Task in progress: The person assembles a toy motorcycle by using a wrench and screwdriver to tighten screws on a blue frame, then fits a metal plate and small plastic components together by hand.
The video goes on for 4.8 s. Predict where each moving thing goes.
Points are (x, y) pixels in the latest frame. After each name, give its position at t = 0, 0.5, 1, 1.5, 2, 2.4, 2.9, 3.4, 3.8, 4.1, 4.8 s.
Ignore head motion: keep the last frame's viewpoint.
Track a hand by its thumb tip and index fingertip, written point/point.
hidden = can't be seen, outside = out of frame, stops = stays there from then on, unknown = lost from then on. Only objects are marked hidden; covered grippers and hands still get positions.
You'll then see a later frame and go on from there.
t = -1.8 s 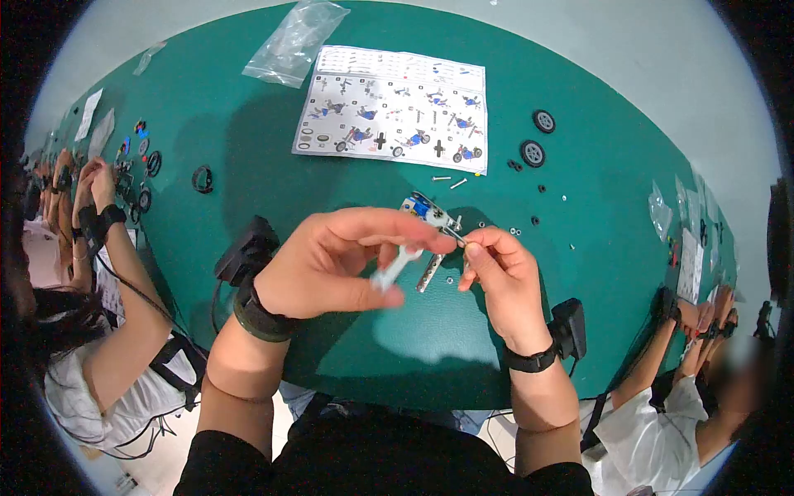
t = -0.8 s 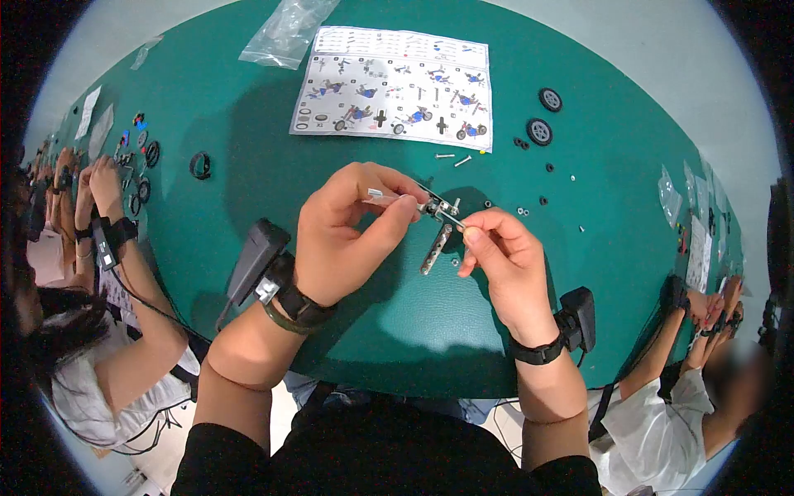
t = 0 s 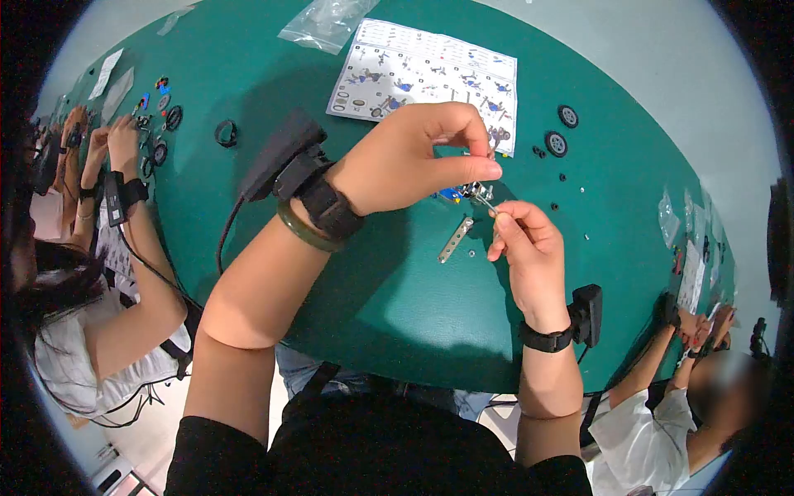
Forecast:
small flat silver wrench: (490, 159) (508, 165) (517, 166) (512, 160) (513, 159) (523, 167) (534, 183) (489, 172) (485, 189) (485, 189) (484, 197)
L-shaped metal screwdriver key: (490, 207) (491, 201) (492, 200) (490, 199) (494, 196) (522, 205) (547, 220) (524, 218) (517, 219) stops
blue and silver toy motorcycle frame: (462, 192) (469, 194) (480, 193) (478, 192) (470, 192) (493, 220) (508, 251) (498, 256) stops
left hand: (488, 174)/(478, 165) (499, 188)/(489, 175) (508, 185)/(494, 176) (510, 179)/(505, 167) (508, 172)/(508, 174) (523, 178)/(520, 180) (537, 182)/(537, 187) (482, 164)/(491, 163) (485, 212)/(478, 196) (484, 208)/(478, 192) (486, 213)/(480, 199)
right hand: (502, 216)/(495, 211) (508, 212)/(498, 208) (508, 212)/(500, 205) (508, 213)/(501, 206) (512, 210)/(504, 204) (532, 201)/(517, 200) (553, 213)/(536, 216) (531, 215)/(517, 218) (523, 218)/(508, 223) stops

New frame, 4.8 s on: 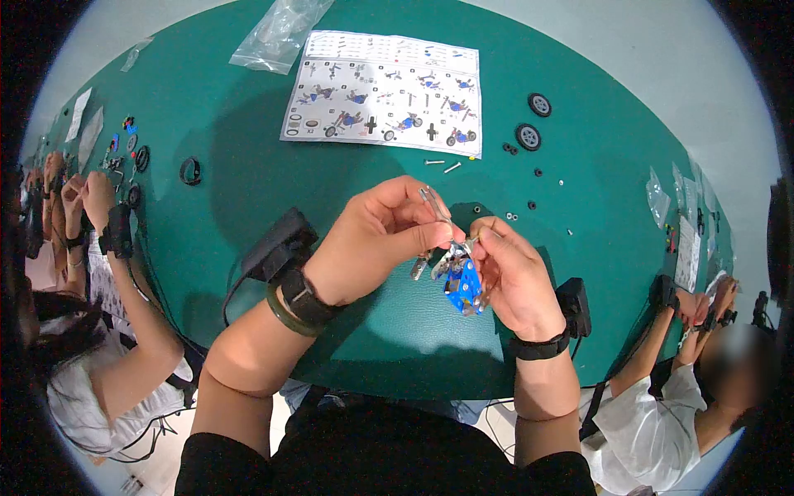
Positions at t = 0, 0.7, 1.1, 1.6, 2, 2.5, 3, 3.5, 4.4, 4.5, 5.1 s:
L-shaped metal screwdriver key: (474, 239) (476, 238) (478, 230) (479, 216) (439, 182) stops
blue and silver toy motorcycle frame: (463, 280) (469, 284) (475, 284) (477, 281) (480, 278) (475, 279) (476, 281) (481, 275) (478, 279) (475, 276) (470, 274)
right hand: (490, 225)/(474, 232) (491, 225)/(476, 242) (485, 222)/(472, 242) (481, 224)/(476, 218) (481, 224)/(472, 210) (481, 229)/(474, 233) (481, 230)/(473, 233) (482, 241)/(468, 237) (474, 244)/(461, 240) stops

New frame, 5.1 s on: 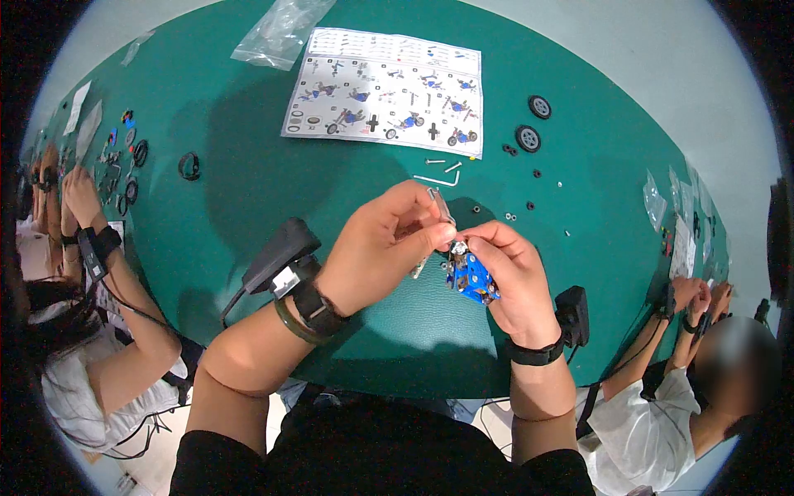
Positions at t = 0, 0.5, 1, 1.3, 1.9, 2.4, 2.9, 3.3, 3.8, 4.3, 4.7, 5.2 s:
left hand: (446, 232)/(432, 228) (448, 236)/(435, 227) (450, 235)/(443, 222) (452, 235)/(444, 217) (448, 242)/(438, 218) (454, 242)/(444, 215) (448, 244)/(438, 215) (444, 244)/(430, 220) (439, 248)/(426, 233) (443, 254)/(436, 246) (442, 256)/(436, 248) (450, 253)/(442, 245)

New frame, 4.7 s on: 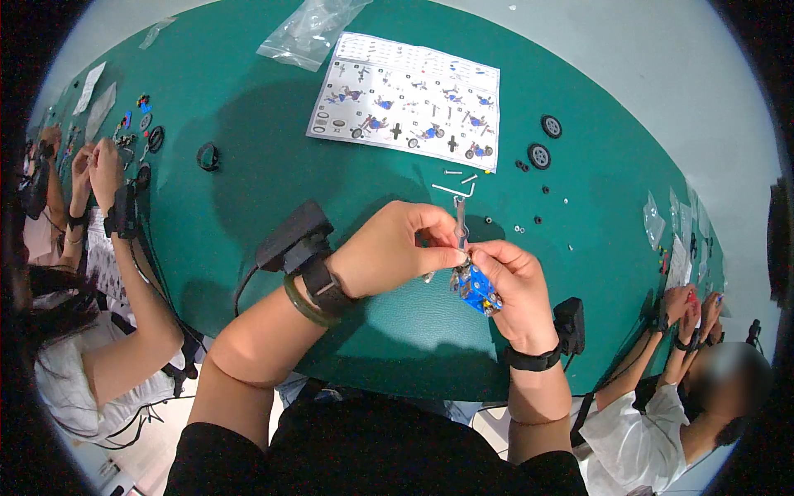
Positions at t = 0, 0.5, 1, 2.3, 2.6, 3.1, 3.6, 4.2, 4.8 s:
small flat silver wrench: (460, 229) (467, 234) (460, 219) (449, 255) (456, 278) (399, 279) (387, 244) (408, 260) (418, 276)
L-shaped metal screwdriver key: (455, 191) (455, 191) (455, 191) (455, 191) (455, 191) (455, 191) (455, 193) (479, 234) (466, 237)
blue and silver toy motorcycle frame: (475, 285) (474, 284) (476, 280) (476, 276) (481, 271) (443, 268) (416, 231) (430, 225) (441, 233)
left hand: (459, 261)/(454, 253) (467, 258)/(460, 251) (470, 251)/(462, 245) (462, 261)/(470, 253) (458, 266)/(474, 265) (410, 270)/(421, 262) (390, 233)/(397, 229) (406, 249)/(422, 226) (415, 263)/(428, 246)
right hand: (479, 254)/(467, 249) (485, 256)/(478, 246) (490, 258)/(488, 242) (489, 263)/(495, 254) (489, 268)/(496, 258) (489, 245)/(483, 231) (477, 199)/(480, 189) (492, 239)/(496, 232) (480, 239)/(485, 234)

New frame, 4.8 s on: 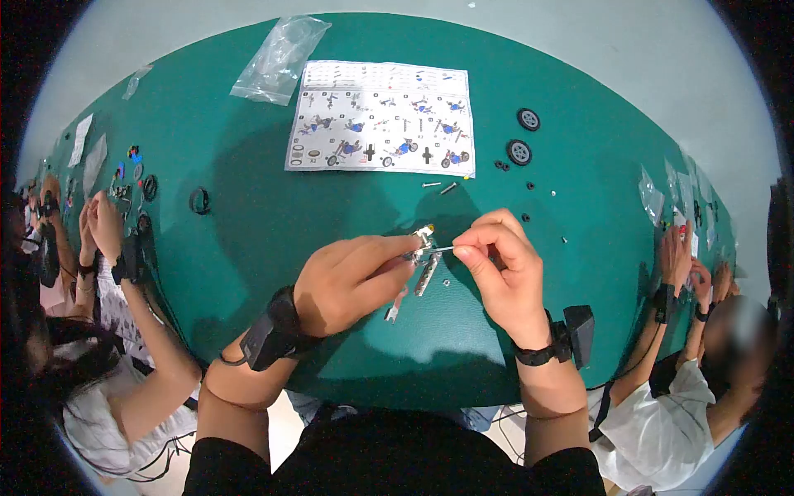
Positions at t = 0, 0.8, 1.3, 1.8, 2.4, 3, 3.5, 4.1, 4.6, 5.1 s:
small flat silver wrench: (399, 295) (399, 298) (403, 298) (409, 237) (417, 280) (409, 273) (406, 267) (409, 260) (413, 261) (417, 253)
L-shaped metal screwdriver key: (447, 249) (445, 252) (444, 257) (442, 238) (448, 300) (446, 307) (446, 307) (444, 296) stops
blue and silver toy motorcycle frame: (417, 250) (414, 252) (417, 254) (403, 257) (419, 336) (399, 333) (395, 331) (405, 324) (410, 320) (409, 316)
left hand: (397, 282)/(404, 266) (397, 278)/(400, 266) (393, 286)/(407, 271) (404, 248)/(410, 243) (422, 317)/(422, 305) (410, 312)/(413, 300) (408, 304)/(412, 294) (412, 295)/(417, 289) (420, 292)/(422, 288) (419, 280)/(420, 285)
right hand: (458, 251)/(462, 245) (458, 255)/(461, 247) (459, 259)/(461, 251) (455, 238)/(457, 241) (466, 288)/(464, 291) (454, 313)/(455, 300) (453, 317)/(456, 307) (451, 301)/(456, 293) (448, 298)/(455, 294) (449, 300)/(464, 295)

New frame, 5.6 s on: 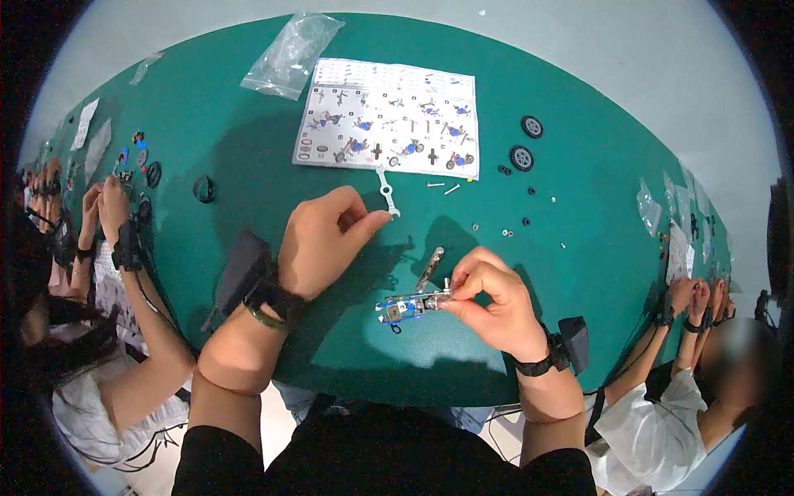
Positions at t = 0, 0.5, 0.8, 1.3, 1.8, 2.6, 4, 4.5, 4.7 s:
L-shaped metal screwdriver key: (440, 294) (450, 285) (445, 282) (446, 270) (440, 274) (436, 273) (451, 277) (447, 283) (449, 284)
blue and silver toy motorcycle frame: (407, 306) (415, 286) (409, 279) (405, 265) (413, 265) (411, 266) (423, 275) (410, 286) (410, 295)
left hand: (380, 225)/(361, 224) (431, 311)/(430, 277) (416, 289)/(419, 267) (410, 275)/(412, 258) (398, 272)/(408, 253) (396, 272)/(404, 256) (410, 283)/(416, 265) (403, 287)/(408, 271) (407, 290)/(412, 276)
right hand: (443, 307)/(466, 300) (451, 294)/(469, 287) (450, 291)/(458, 290) (465, 273)/(453, 278) (454, 283)/(446, 283) (448, 285)/(449, 277) (475, 271)/(462, 285) (469, 283)/(459, 289) (471, 279)/(460, 290)

